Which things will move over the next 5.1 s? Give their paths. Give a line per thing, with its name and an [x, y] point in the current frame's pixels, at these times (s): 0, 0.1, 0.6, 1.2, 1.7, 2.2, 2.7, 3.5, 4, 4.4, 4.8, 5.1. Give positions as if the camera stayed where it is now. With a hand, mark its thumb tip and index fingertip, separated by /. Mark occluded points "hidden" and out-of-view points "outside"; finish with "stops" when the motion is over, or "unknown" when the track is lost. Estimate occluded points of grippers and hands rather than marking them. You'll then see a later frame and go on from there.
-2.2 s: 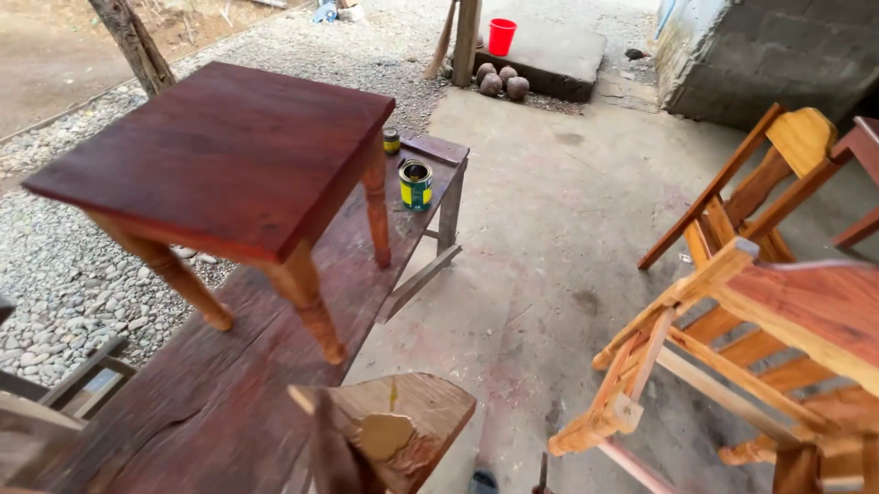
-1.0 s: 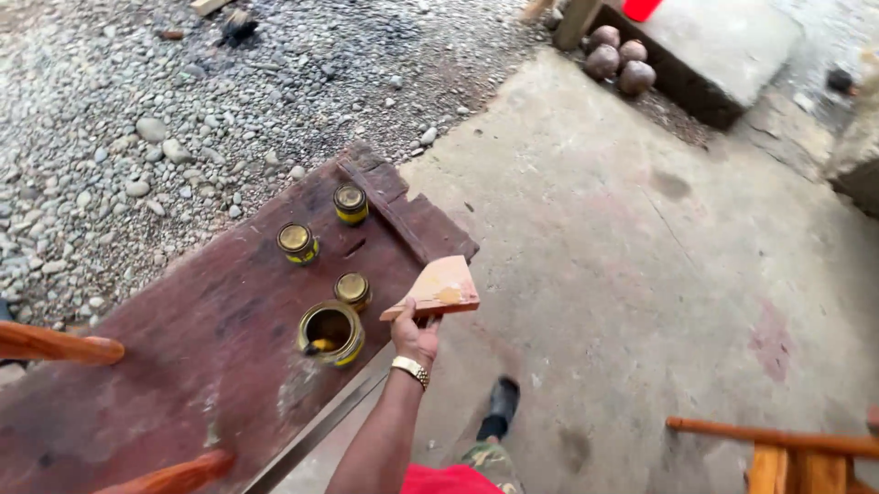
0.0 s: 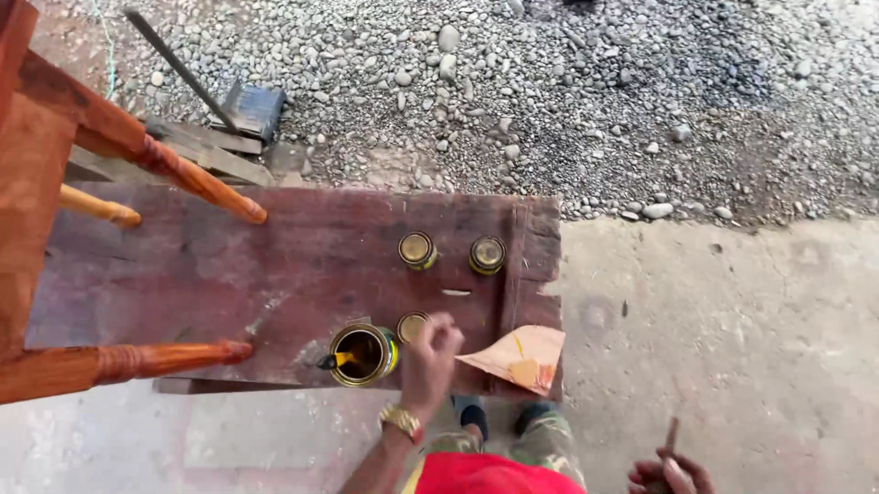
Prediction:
wooden-handled chisel: hidden [634, 427] [558, 377] [567, 381] [575, 391] [575, 406] [499, 374] [487, 356] [465, 360] [459, 354] stops
left hand: [456, 332]/[451, 324] [428, 286]/[416, 269] [421, 265]/[399, 245] [419, 253]/[402, 246] [427, 268]/[402, 240] [421, 287]/[401, 237] [417, 360]/[403, 334] [404, 346]/[398, 324] [400, 330]/[395, 328] stops

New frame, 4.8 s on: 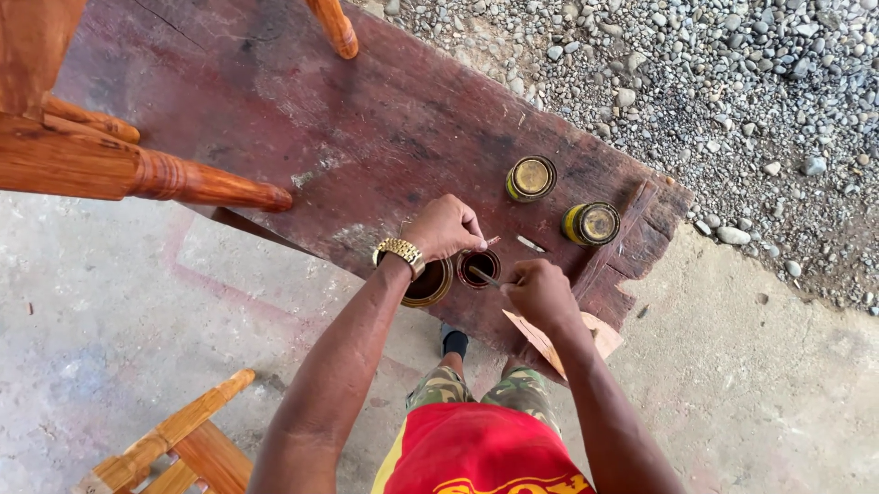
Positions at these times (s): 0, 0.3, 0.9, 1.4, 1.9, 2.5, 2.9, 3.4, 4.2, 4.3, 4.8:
wooden scrap palette with putty: [577, 340] [577, 340] [577, 340] [577, 340] [577, 340] [577, 340] [577, 340] [577, 340] [556, 338] [552, 337] [567, 369]
wooden-handled chisel: [526, 296] [528, 296] [530, 299] [530, 301] [547, 310] [536, 340] [546, 353] [628, 447] [644, 425] [644, 429] [675, 451]
small round tin lid: [486, 243] [489, 243] [488, 241] [488, 243] [489, 245] [488, 247] [487, 252] [519, 267] stops
left hand: [482, 246]/[476, 242] [482, 246]/[476, 242] [483, 246]/[476, 241] [484, 248]/[477, 242] [485, 251]/[477, 245] [484, 254]/[476, 247] [483, 262]/[477, 260] [511, 308]/[502, 305] [530, 333]/[512, 321] [523, 332]/[504, 321] [509, 336]/[484, 309]
right hand: [509, 285]/[512, 285] [513, 286]/[516, 287] [509, 281]/[504, 281] [517, 291]/[523, 294] [525, 304]/[523, 304] [522, 311]/[522, 314] [537, 324]/[537, 326] [625, 415]/[622, 416] [626, 405]/[619, 401] [629, 410]/[619, 403] [642, 446]/[633, 431]

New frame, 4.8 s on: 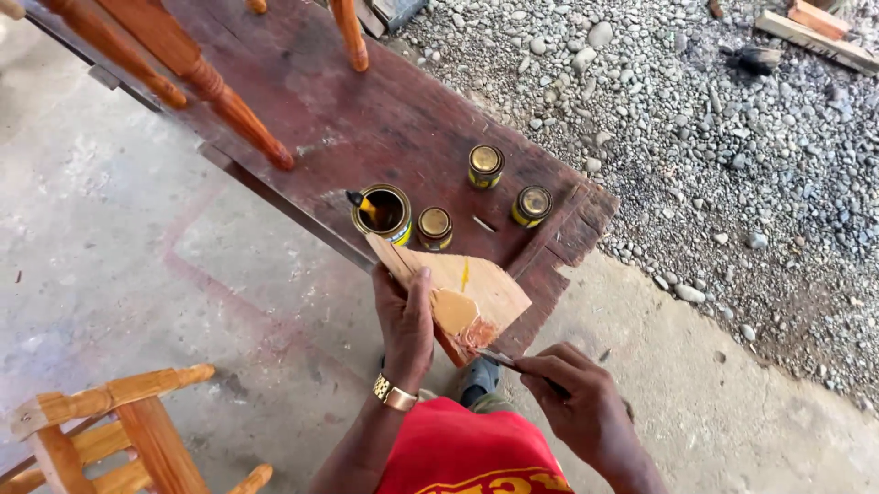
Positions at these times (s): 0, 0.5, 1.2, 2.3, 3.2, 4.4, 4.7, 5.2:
wooden scrap palette with putty: [461, 295] [446, 294] [435, 296] [423, 296] [427, 299] [436, 308] [431, 301] [424, 297]
wooden-handled chisel: [552, 381] [548, 376] [537, 382] [541, 391] [534, 401] [536, 398] [531, 408] [528, 389]
left hand: [420, 270]/[405, 254] [407, 268]/[397, 253] [400, 271]/[390, 251] [402, 280]/[378, 253] [393, 280]/[371, 249] [398, 280]/[385, 254] [392, 277]/[378, 250] [382, 274]/[371, 258]
right hand: [526, 378]/[519, 365] [522, 374]/[512, 361] [510, 380]/[501, 370] [508, 379]/[500, 367] [508, 389]/[497, 375] [507, 392]/[498, 379] [504, 394]/[497, 381] [504, 388]/[496, 374]

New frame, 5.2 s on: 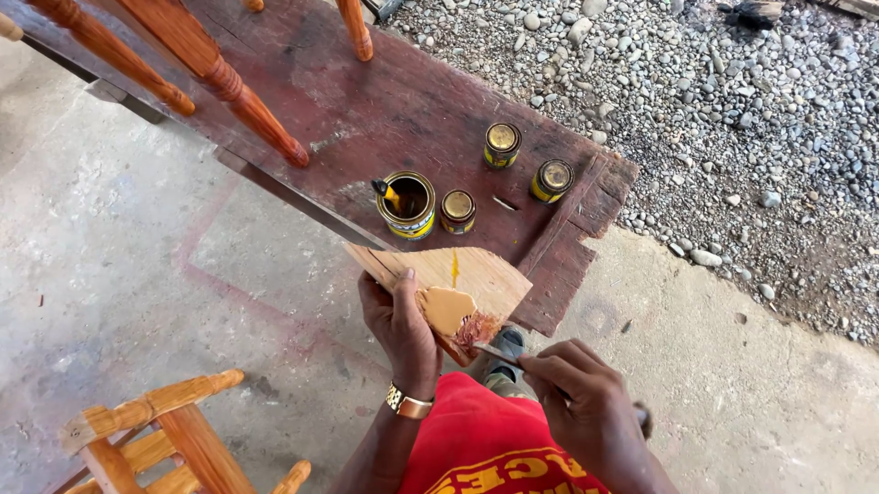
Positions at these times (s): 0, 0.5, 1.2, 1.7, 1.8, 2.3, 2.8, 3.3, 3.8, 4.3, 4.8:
wooden scrap palette with putty: [450, 291] [452, 294] [451, 292] [459, 293] [457, 293] [458, 293] [461, 295] stops
wooden-handled chisel: [556, 379] [568, 374] [555, 395] [564, 379] [568, 387] [575, 380] [571, 389] [575, 384] [583, 389] [567, 385] [563, 392]
left hand: [404, 272]/[391, 257] [404, 272]/[394, 259] [405, 273]/[391, 257] [425, 279]/[399, 252] [428, 279]/[399, 252] [425, 282]/[396, 256] [430, 286]/[400, 258] [432, 287]/[401, 259] [430, 286]/[401, 259] [423, 279]/[403, 254] [420, 279]/[402, 258]
right hand: [532, 378]/[523, 365] [541, 373]/[531, 361] [536, 386]/[523, 370] [533, 376]/[521, 360] [535, 380]/[525, 366] [535, 377]/[530, 367] [534, 383]/[529, 372] [536, 383]/[532, 370] [545, 384]/[539, 376] [541, 384]/[531, 370] [536, 390]/[529, 379]

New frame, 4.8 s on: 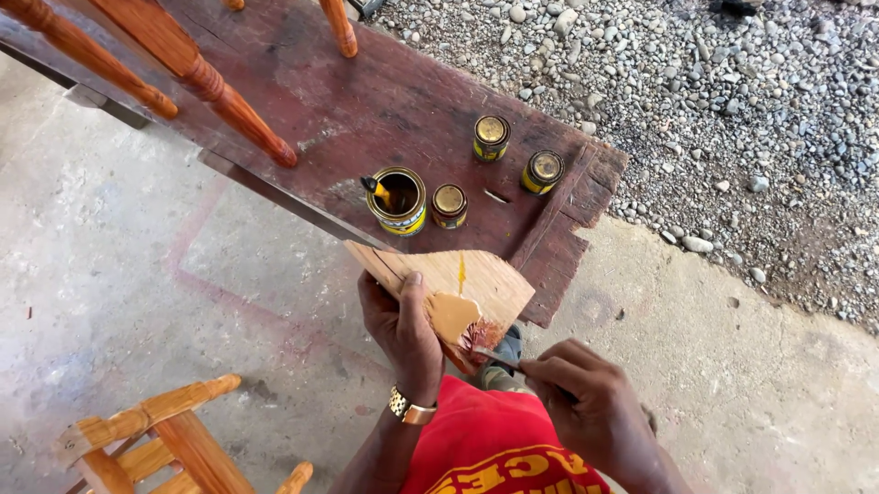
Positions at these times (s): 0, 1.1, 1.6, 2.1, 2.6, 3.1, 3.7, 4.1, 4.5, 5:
wooden scrap palette with putty: [456, 295] [467, 300] [475, 302] [477, 302] [471, 298] [464, 293] [461, 291] [461, 292] [465, 296] [468, 298]
wooden-handled chisel: [558, 384] [578, 371] [570, 377] [575, 376] [577, 383] [583, 375] [577, 371] [581, 377] [579, 387] [585, 391]
left hand: [410, 277]/[392, 256] [416, 279]/[400, 253] [425, 284]/[407, 252] [429, 283]/[409, 252] [423, 281]/[400, 250] [414, 277]/[394, 251] [414, 276]/[394, 250] [419, 281]/[393, 253] [430, 290]/[398, 259] [437, 294]/[402, 262]
right hand: [531, 383]/[523, 373] [550, 368]/[539, 351] [546, 370]/[537, 355] [546, 375]/[537, 361] [550, 382]/[539, 370] [553, 375]/[544, 363] [553, 378]/[541, 363] [553, 383]/[541, 365] [553, 391]/[540, 376] [547, 391]/[539, 378]

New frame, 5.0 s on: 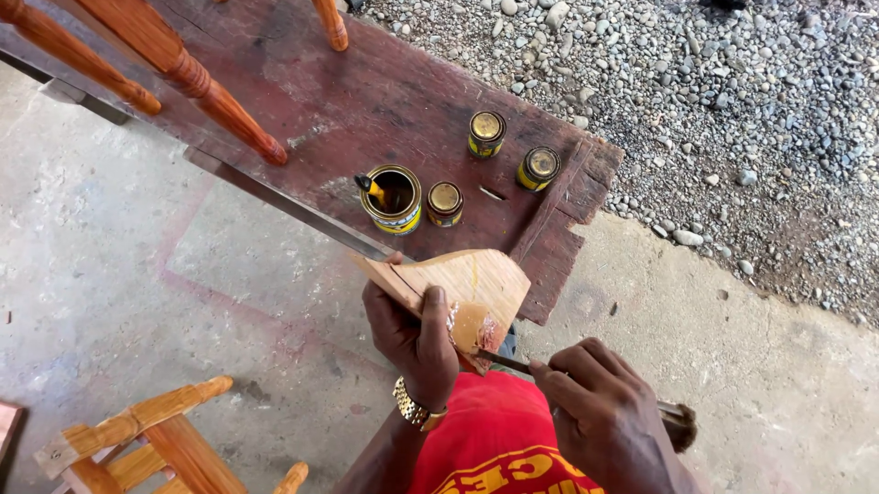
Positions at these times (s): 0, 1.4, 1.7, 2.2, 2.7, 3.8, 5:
wooden scrap palette with putty: [461, 295] [453, 295] [456, 294] [449, 291] [451, 289] [474, 302] [481, 307]
wooden-handled chisel: [580, 386] [561, 396] [554, 390] [562, 389] [558, 395] [570, 373] [571, 387]
left hand: [430, 292]/[394, 260] [403, 279]/[382, 256] [404, 277]/[388, 259] [399, 277]/[386, 263] [402, 280]/[375, 256] [422, 283]/[403, 256] [430, 286]/[413, 256]
right hand: [542, 387]/[533, 374] [535, 390]/[527, 378] [531, 384]/[522, 367] [543, 388]/[532, 376] [533, 395]/[523, 387] [546, 371]/[537, 357] [544, 387]/[533, 375]

